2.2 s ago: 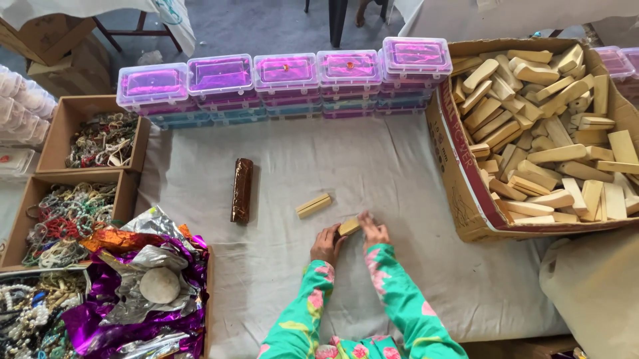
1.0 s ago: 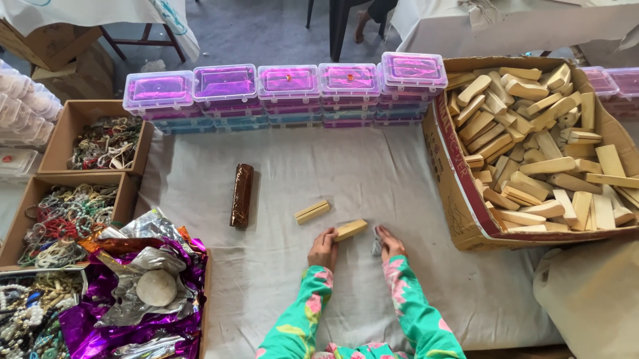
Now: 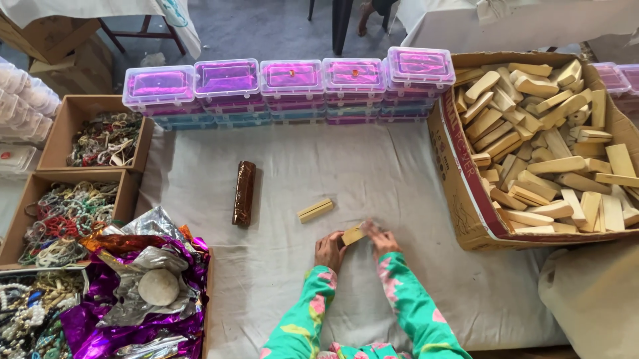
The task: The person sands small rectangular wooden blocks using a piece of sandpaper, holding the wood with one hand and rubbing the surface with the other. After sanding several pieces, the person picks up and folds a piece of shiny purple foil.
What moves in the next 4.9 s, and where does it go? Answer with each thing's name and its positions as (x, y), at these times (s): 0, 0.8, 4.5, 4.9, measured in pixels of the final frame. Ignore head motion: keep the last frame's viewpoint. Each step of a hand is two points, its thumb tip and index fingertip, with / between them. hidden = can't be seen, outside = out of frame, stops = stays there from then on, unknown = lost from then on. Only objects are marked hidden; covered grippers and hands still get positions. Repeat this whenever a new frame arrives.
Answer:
right hand: (378, 244)/(363, 225) (369, 246)/(358, 224) (363, 249)/(353, 230) (361, 249)/(351, 229)

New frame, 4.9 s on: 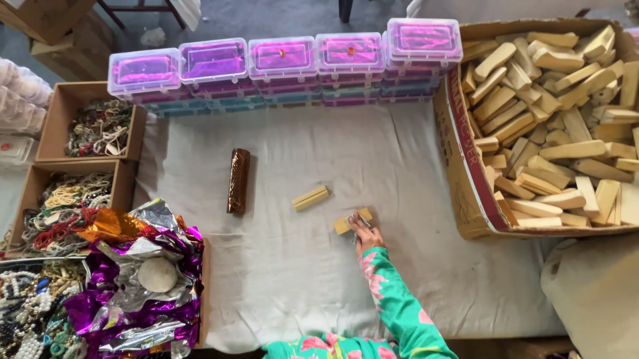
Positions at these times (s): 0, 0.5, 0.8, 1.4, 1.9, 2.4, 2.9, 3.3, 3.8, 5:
grey-white piece of sandpaper: (355, 219) (354, 223) (358, 218) (359, 219) (356, 221) (365, 219) (360, 223) (373, 221) (351, 226) (365, 218)
right hand: (359, 237)/(348, 218) (354, 238)/(345, 220) (359, 232)/(348, 215) (368, 235)/(351, 216) (361, 236)/(348, 219) (364, 236)/(354, 216) (368, 244)/(352, 223) (376, 240)/(361, 219) (362, 242)/(347, 224) (368, 234)/(357, 214)

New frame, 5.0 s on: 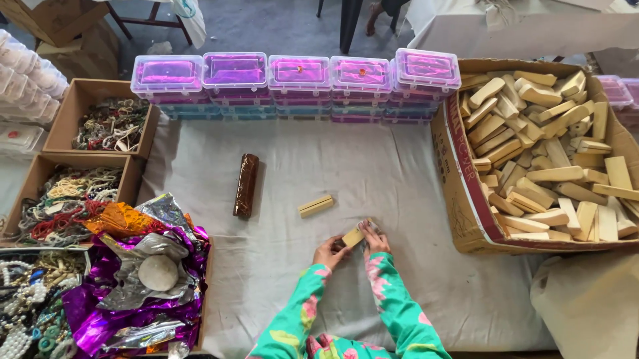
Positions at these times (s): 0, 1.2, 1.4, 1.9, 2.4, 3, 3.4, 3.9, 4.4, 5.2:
small wooden block: (354, 235) (357, 233) (357, 225) (356, 229) (357, 232) (354, 231) (352, 241) (377, 232) (357, 234) (357, 235)
small wooden block: (316, 205) (316, 205) (316, 205) (316, 205) (316, 205) (316, 205) (316, 205) (328, 210) (349, 234) (348, 235)
grey-white piece of sandpaper: (366, 226) (368, 229) (355, 235) (357, 233) (374, 222) (406, 206) (415, 206) stops
left hand: (349, 245)/(345, 235) (347, 249)/(339, 229) (344, 243)/(333, 228) (346, 245)/(337, 230) (344, 249)/(342, 236) (343, 247)/(336, 232) (348, 245)/(340, 227) (324, 219)/(320, 210) (352, 242)/(346, 231) (356, 246)/(346, 234)
right hand: (369, 242)/(360, 223) (368, 246)/(356, 226) (354, 249)/(342, 234) (362, 246)/(351, 227) (378, 244)/(367, 222) (397, 222)/(394, 202) (362, 246)/(358, 232) (376, 244)/(381, 234) (359, 239)/(358, 231) (359, 239)/(358, 232)

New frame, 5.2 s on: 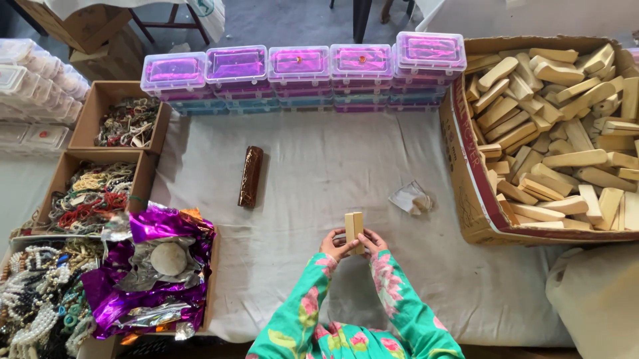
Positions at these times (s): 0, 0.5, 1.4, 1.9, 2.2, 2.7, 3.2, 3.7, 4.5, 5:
small wooden block: (358, 229) (350, 228) (351, 225) (349, 221) (350, 223) (352, 224) (347, 220) stops
small wooden block: (349, 229) (350, 222) (351, 219) (349, 215) (350, 217) (351, 218) (347, 214) stops
grey-white piece of sandpaper: (410, 197) (410, 197) (410, 197) (410, 197) (410, 197) (410, 197) (418, 206) (442, 205) stops
left hand: (356, 241)/(347, 229) (338, 231)/(339, 210) (338, 229)/(341, 218) (339, 229)/(340, 214) (339, 229)/(339, 213) (340, 229)/(339, 214) (336, 225)/(334, 210) (337, 227)/(335, 210) (330, 254)/(316, 237) (306, 270)/(302, 263)
right hand: (361, 234)/(361, 227) (360, 232)/(372, 211) (362, 232)/(354, 214) (363, 229)/(354, 211) (362, 229)/(354, 211) (361, 234)/(356, 211) (381, 219)/(392, 195) (358, 229)/(354, 207) (371, 241)/(378, 220) (350, 253)/(346, 246)

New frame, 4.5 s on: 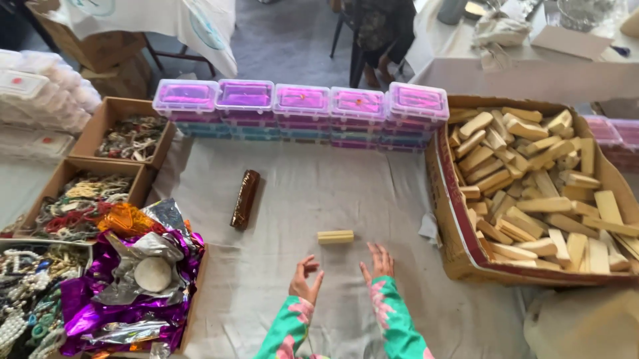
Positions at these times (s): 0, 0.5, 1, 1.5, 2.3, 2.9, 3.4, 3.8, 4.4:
round pale stone: (153, 274) (153, 274) (153, 274) (187, 268) (188, 269) (188, 270) (187, 272) hidden hidden
bunch of crumpled purple, silver and orange foil: (134, 279) (134, 279) (134, 279) (166, 275) (165, 272) (177, 262) (164, 275) stops
left hand: (320, 274)/(308, 256) (296, 288)/(292, 281) (159, 289)/(154, 284) (204, 284)/(178, 256) (207, 283)/(179, 255) (191, 278)/(179, 276) (209, 281)/(175, 261) (163, 284)/(145, 269) (197, 267)/(170, 253)
right hand: (360, 265)/(368, 244) (339, 275)/(335, 268) (219, 280)/(213, 276) (207, 281)/(201, 277) (202, 275)/(197, 251) (189, 324)/(182, 295) (206, 284)/(213, 257) (206, 310)/(204, 279) (218, 291)/(217, 261)

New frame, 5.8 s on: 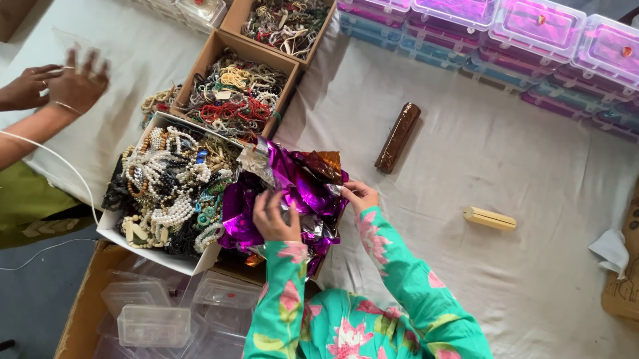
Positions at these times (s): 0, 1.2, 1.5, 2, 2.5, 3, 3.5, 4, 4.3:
shiny purple foil piece: (315, 191) (346, 179) (356, 180) (359, 182) (372, 189) (377, 191) (403, 194) (403, 219) (403, 202)
shiny brown foil piece: (323, 165) (365, 159) (382, 163) (376, 163) (392, 168) (403, 178) (419, 196) (426, 189) (428, 233)
round pale stone: (284, 211) (288, 198) stops
left hand: (297, 203)/(285, 193) (300, 209)/(280, 186) (300, 210)/(276, 187) (352, 173)/(364, 149) (356, 194)/(370, 170) (369, 196)/(375, 169) (393, 207)/(377, 166) (395, 215)/(388, 207) (375, 194)/(362, 191)
right hand: (343, 189)/(344, 184) (396, 180)/(394, 180) (408, 182)/(403, 183) (390, 188)/(382, 177) (406, 196)/(392, 186) (417, 203)/(413, 202) (434, 210)/(421, 201) (438, 215)/(442, 209) (462, 230)/(464, 222)

